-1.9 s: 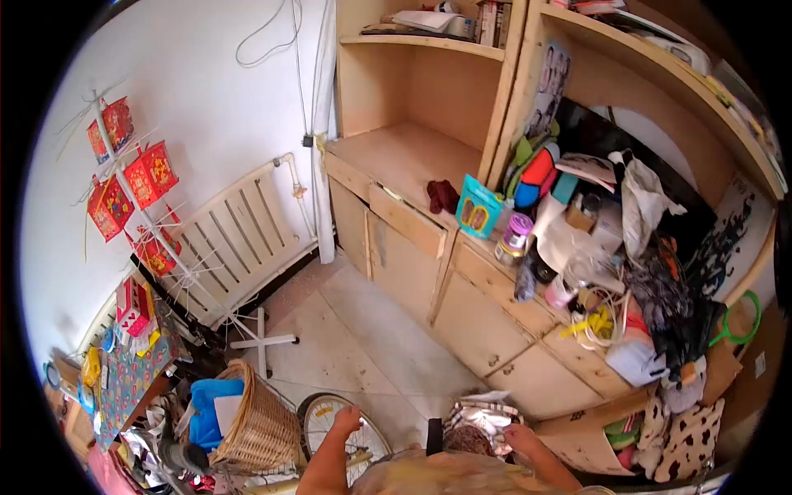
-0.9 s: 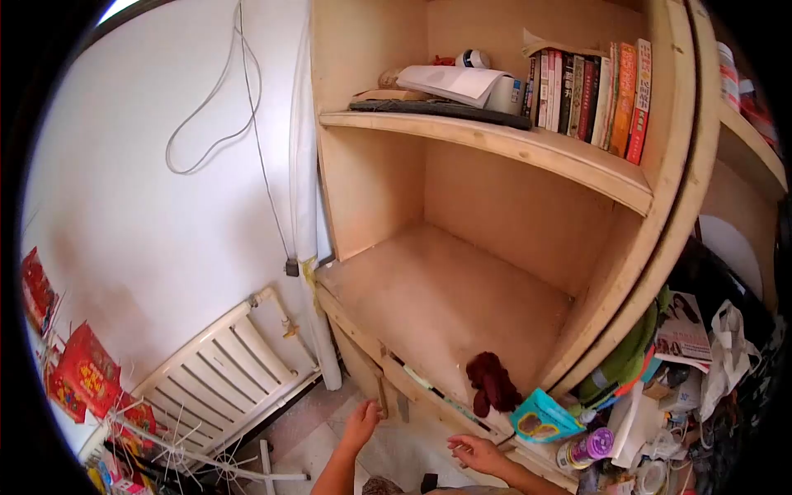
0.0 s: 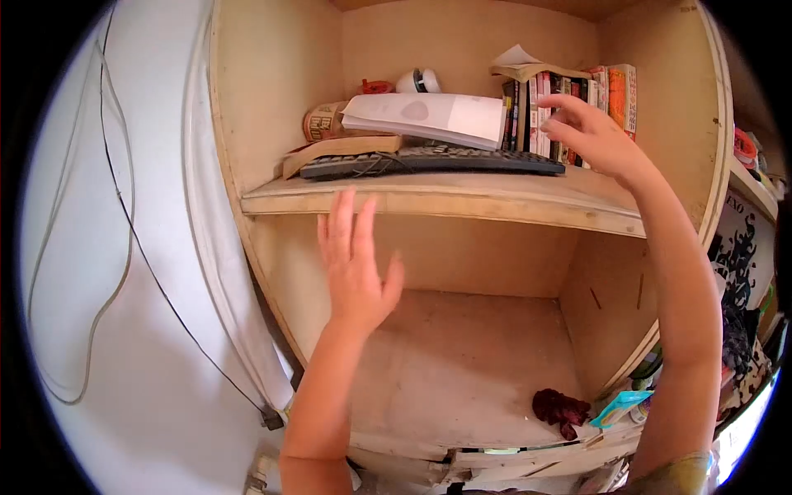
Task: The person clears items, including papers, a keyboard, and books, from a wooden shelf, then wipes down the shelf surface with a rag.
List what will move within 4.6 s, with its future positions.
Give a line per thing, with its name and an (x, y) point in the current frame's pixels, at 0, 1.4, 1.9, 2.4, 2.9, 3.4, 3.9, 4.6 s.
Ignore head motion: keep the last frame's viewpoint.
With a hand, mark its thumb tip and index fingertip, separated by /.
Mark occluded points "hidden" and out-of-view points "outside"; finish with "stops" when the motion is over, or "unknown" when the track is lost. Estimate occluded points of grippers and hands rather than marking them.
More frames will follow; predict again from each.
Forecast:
white guitar book: (424, 118) (418, 86) (491, 22) (717, 131) (684, 418) (648, 472) (636, 469) (629, 460)
left hand: (388, 253)/(370, 203) (401, 238)/(390, 186) (402, 239)/(390, 185) (415, 241)/(388, 183) (614, 375)/(636, 406) (617, 441)/(617, 447) (609, 452)/(612, 451) (621, 449)/(618, 453)
right hand: (553, 126)/(548, 110) (481, 58)/(481, 62) (615, 20)/(612, 23) unknown

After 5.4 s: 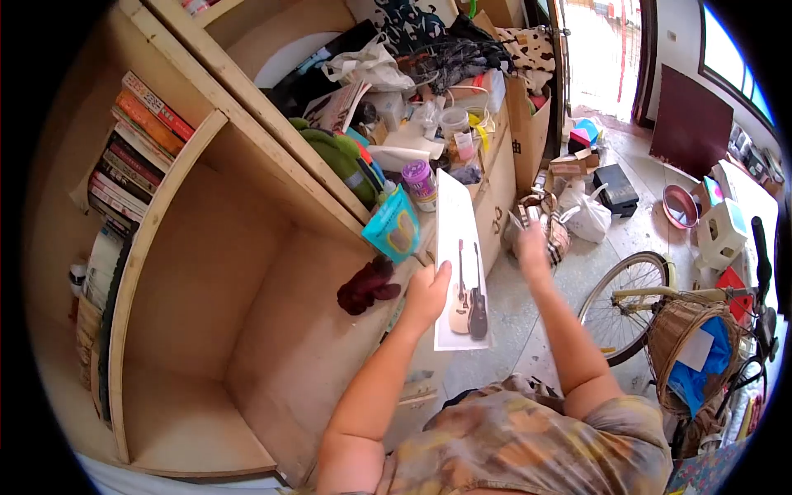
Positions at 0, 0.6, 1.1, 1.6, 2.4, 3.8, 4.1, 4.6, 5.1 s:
white guitar book: (460, 266) (482, 252) (481, 288) (493, 263) (466, 272) (326, 285) (306, 307) (292, 314) (296, 305)
left hand: (448, 263)/(450, 277) (450, 256)/(468, 269) (447, 297)/(451, 301) (421, 249)/(388, 227) (398, 253)/(364, 217) (303, 232)/(292, 228) (258, 245)/(258, 243) (234, 264)/(244, 266) (228, 237)/(232, 260)
right hand: (522, 233)/(527, 214) (537, 263)/(512, 266) (521, 290)/(517, 284) (531, 271)/(525, 263) (530, 267)/(519, 255) (413, 262)/(393, 212) (356, 366)/(328, 288) (326, 337)/(307, 298) (334, 300)/(331, 292)

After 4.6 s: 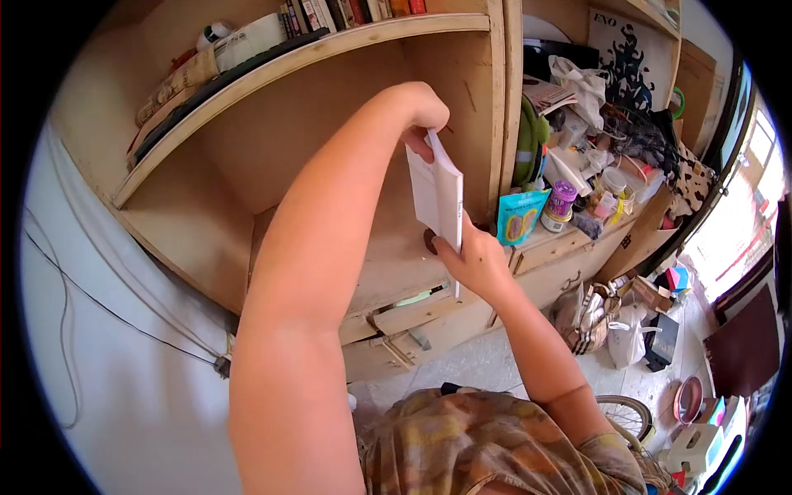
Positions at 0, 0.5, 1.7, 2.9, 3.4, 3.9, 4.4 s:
white guitar book: (437, 204) (449, 201) (497, 215) (630, 192) (613, 84) (564, 37) (536, 71)
left hand: (430, 127)/(432, 136) (446, 105)/(424, 123) (407, 170)/(441, 175) (567, 160)/(591, 169) (589, 165)/(579, 158) (527, 199)/(530, 197) (516, 201)/(517, 205)
right hand: (444, 245)/(455, 204) (483, 223)/(477, 217) (542, 244)/(521, 212) (623, 264)/(634, 257) (644, 128)/(645, 127) (578, 58)/(575, 52) (559, 84)/(545, 73)

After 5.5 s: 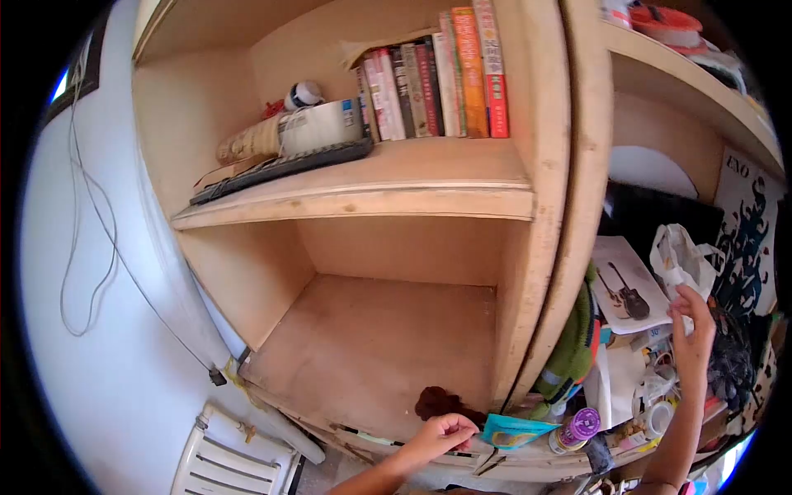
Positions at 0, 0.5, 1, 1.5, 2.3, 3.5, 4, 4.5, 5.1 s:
black keyboard: (282, 171) (282, 171) (275, 174) (277, 173) (247, 165) (218, 212) (260, 252) (288, 351) (336, 447)
left hand: (470, 431)/(475, 432) (337, 392)/(342, 398) (282, 378)/(287, 382) (278, 373)/(283, 376) (247, 346)/(250, 350) (167, 253)/(196, 236) (174, 271)/(200, 251) (214, 361)/(237, 341) (283, 429)/(306, 425)
right hand: (679, 315)/(680, 289) (354, 206)/(334, 170) (292, 169)/(288, 150) (295, 167)/(298, 154) (239, 158)/(245, 147) (194, 248)/(182, 225) (246, 330)/(216, 290) (311, 442)/(290, 396) outside/(412, 488)

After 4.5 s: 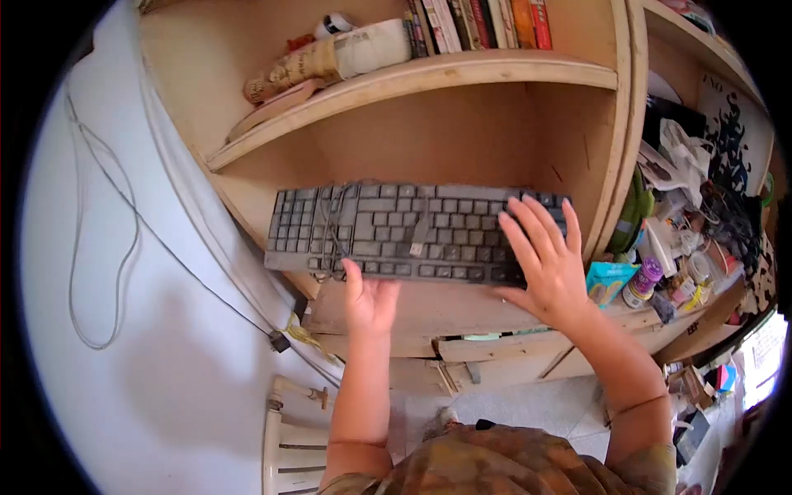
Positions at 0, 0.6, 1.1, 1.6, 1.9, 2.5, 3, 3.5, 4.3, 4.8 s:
black keyboard: (418, 233) (446, 357) (480, 362) (579, 410) (589, 468) (631, 444) (664, 412) (676, 399) (690, 366) (690, 366)
left hand: (343, 263)/(362, 234) (400, 348)/(417, 338) (436, 350)/(458, 342) (587, 422)/(602, 415) (612, 423)/(613, 432) (570, 365)/(564, 368) (585, 369)/(579, 375) (586, 374)/(580, 379) (569, 379)/(566, 384) (574, 382)/(574, 379)
right hand: (508, 293)/(509, 221) (559, 365)/(540, 363) (593, 409)/(564, 398) outside outside (659, 466)/(655, 459) (696, 414)/(689, 414) (710, 396)/(704, 397) (668, 397)/(664, 398) (636, 394)/(633, 384)

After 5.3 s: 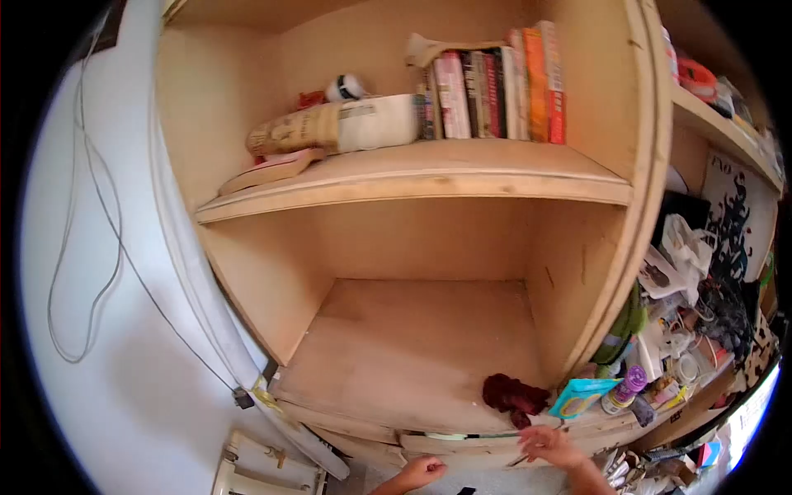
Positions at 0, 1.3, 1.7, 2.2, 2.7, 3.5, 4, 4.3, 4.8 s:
thick pink book: (272, 170) (265, 174) (257, 168) (253, 152) (235, 189) (254, 157) (398, 311) (558, 455) (585, 483)
left hand: (445, 472)/(443, 467) (334, 413)/(338, 412) (331, 412)/(336, 412) (317, 392)/(322, 392) (254, 285)/(262, 276) (236, 223)/(241, 205) (325, 276)/(354, 286) (500, 387)/(518, 406) (551, 417)/(548, 455)
right hand: (529, 449)/(523, 439) (298, 166)/(286, 155) (283, 159)/(280, 148) (264, 129)/(266, 118) (258, 188)/(253, 176) (269, 145)/(271, 136) (580, 296)/(560, 233) outside/(641, 488) outside

